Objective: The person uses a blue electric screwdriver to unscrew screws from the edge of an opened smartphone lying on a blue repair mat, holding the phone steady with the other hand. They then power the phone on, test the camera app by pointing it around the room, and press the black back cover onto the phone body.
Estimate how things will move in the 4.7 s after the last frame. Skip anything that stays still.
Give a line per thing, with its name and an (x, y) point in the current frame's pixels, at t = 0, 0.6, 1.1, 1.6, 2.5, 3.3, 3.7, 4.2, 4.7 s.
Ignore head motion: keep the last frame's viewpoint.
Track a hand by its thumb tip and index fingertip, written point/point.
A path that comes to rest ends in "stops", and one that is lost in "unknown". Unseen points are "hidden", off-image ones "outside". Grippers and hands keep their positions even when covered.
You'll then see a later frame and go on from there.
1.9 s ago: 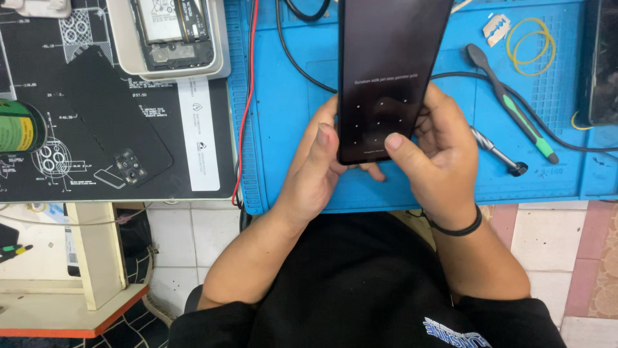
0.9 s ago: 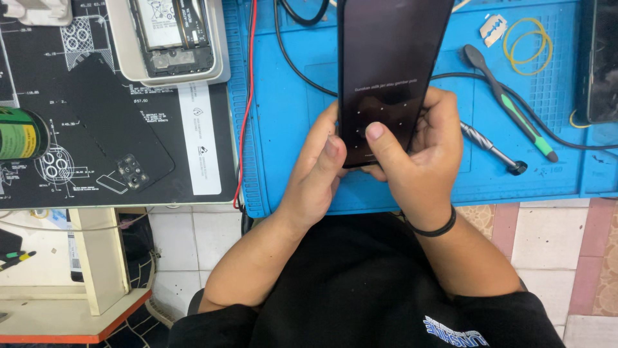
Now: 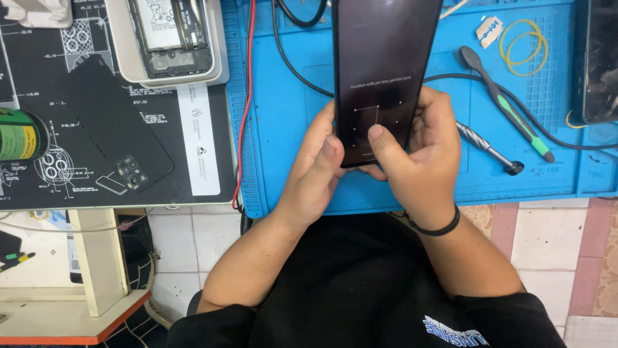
black smartphone with open back: (382, 77) (382, 80) (380, 81) (380, 81) (380, 79) (383, 83) (381, 82) (377, 81) outside
left hand: (329, 140)/(361, 91) (336, 147)/(356, 96) (329, 145)/(354, 95) (330, 144)/(356, 95) (338, 152)/(360, 100) (332, 146)/(360, 91) (327, 126)/(360, 93) (324, 114)/(361, 105) (307, 29)/(363, 7)
right hand: (374, 127)/(397, 97) (359, 130)/(393, 101) (351, 144)/(393, 100) (366, 142)/(395, 96) (367, 128)/(394, 100) (406, 125)/(400, 98) (431, 126)/(402, 98) (411, 136)/(407, 89) (402, 91)/outside

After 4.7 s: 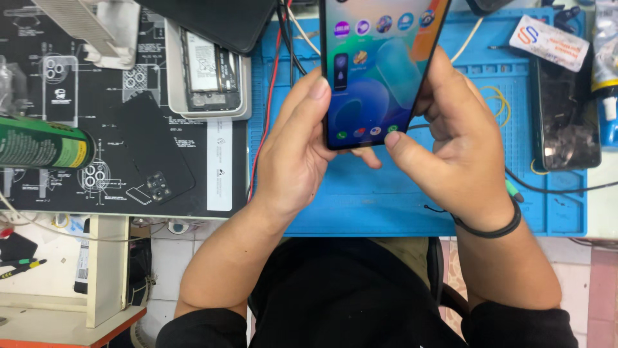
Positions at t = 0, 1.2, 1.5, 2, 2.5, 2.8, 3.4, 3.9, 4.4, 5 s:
black smartphone with open back: (375, 63) (382, 13) (356, 49) (368, 50) (372, 44) (368, 46) (372, 89) (382, 96) (389, 99) (382, 92)
left hand: (315, 85)/(358, 72) (317, 72)/(358, 51) (307, 94)/(347, 66) (310, 100)/(352, 72) (306, 103)/(353, 72) (305, 108)/(353, 76) (318, 146)/(354, 113) (324, 150)/(358, 117) (330, 151)/(364, 124) (319, 153)/(358, 120)
right hand: (387, 134)/(419, 41) outside (415, 19)/outside (432, 35)/outside (435, 42)/outside (430, 40)/outside (433, 50)/outside (435, 30)/outside (436, 21)/outside (480, 32)/outside

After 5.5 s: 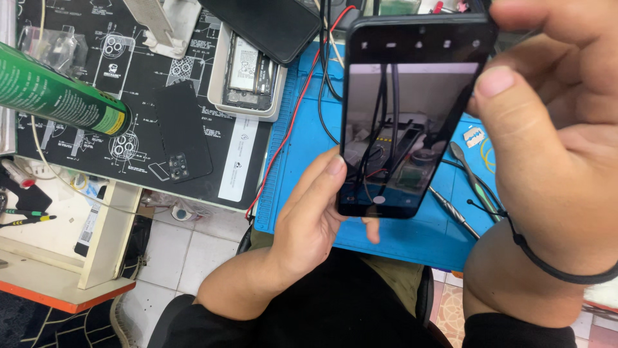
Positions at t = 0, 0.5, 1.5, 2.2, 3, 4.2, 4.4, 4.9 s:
black smartphone with open back: (404, 126) (422, 126) (422, 128) (533, 259) outside outside outside outside
left hand: (335, 163)/(377, 145) (345, 160)/(389, 143) (345, 159)/(388, 142) (479, 228)/(496, 246) outside outside outside outside
right hand: (493, 84)/(513, 39) (524, 91)/(545, 52) (512, 101)/(549, 50) (557, 325)/outside outside outside outside outside

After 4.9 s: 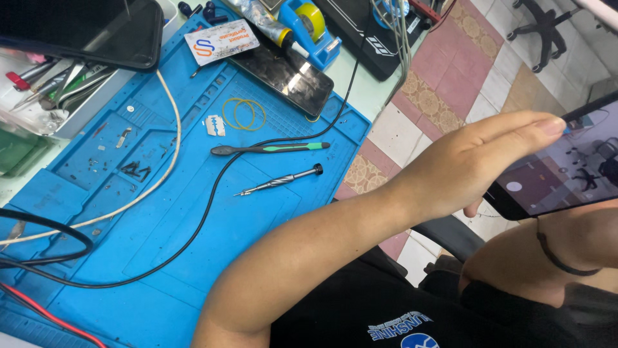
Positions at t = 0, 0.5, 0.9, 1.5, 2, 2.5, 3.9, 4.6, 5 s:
black smartphone with open back: (579, 164) (589, 162) (587, 160) (588, 157) (587, 162) (587, 164) (586, 166) (594, 161) (594, 159)
left hand: (542, 134)/(565, 126) (553, 123)/(582, 120) (552, 122)/(578, 124) (554, 123)/(577, 123) (554, 124)/(577, 123) (557, 126)/(581, 130) (556, 129)/(577, 127) (556, 124)/(583, 126) (558, 124)/(579, 121)

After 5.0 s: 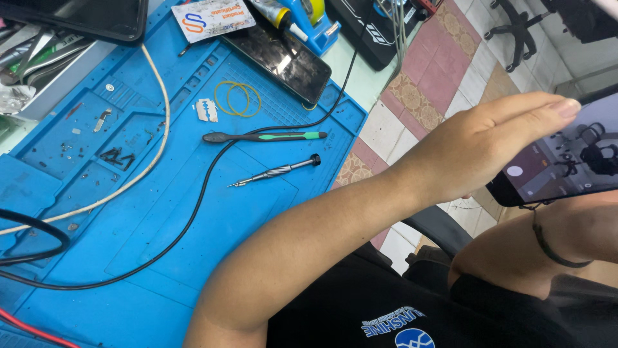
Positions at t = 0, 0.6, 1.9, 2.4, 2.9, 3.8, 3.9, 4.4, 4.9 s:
black smartphone with open back: (577, 153) (577, 153) (369, 96) (321, 146) (315, 186) (246, 246) (241, 250) (236, 257) (236, 267)
left hand: (554, 118)/(569, 116) (556, 117)/(572, 116) (321, 118)/(335, 124) (266, 183)/(295, 176) (279, 205)/(308, 191) outside outside outside outside
right hand: outside outside (442, 87)/(405, 70) (381, 161)/(275, 144) (373, 218)/(272, 189) (286, 231)/(224, 210) (284, 234)/(221, 213) (282, 242)/(210, 217) (278, 254)/(206, 231)

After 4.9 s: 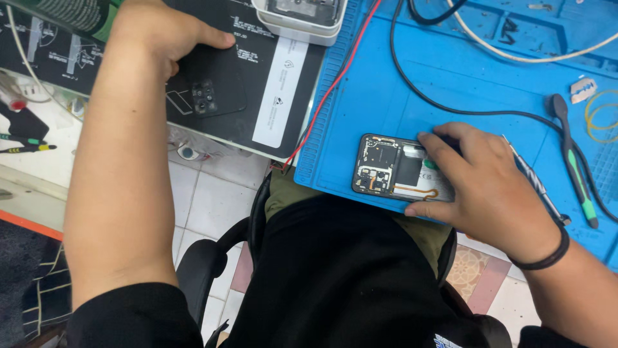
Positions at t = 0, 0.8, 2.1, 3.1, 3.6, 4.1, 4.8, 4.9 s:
black smartphone with open back: (417, 170) (424, 173) (511, 167) stops
black phone back cover: (210, 66) (198, 48) (503, 234) (478, 273) (478, 246) (501, 243) (540, 238) (568, 223)
left hand: (229, 39)/(194, 27) (203, 31)/(191, 16) (478, 235)/(495, 233) (460, 289)/(484, 302) (469, 224)/(500, 199) (509, 214)/(524, 153) (553, 180)/(552, 150) (552, 175)/(568, 136)
right hand: (411, 213)/(424, 137) (415, 204)/(426, 137) (550, 231)/(516, 187) (509, 299)/(519, 276) (510, 270)/(531, 251) (501, 266)/(521, 249) (543, 241)/(563, 227) (573, 227)/(591, 214)

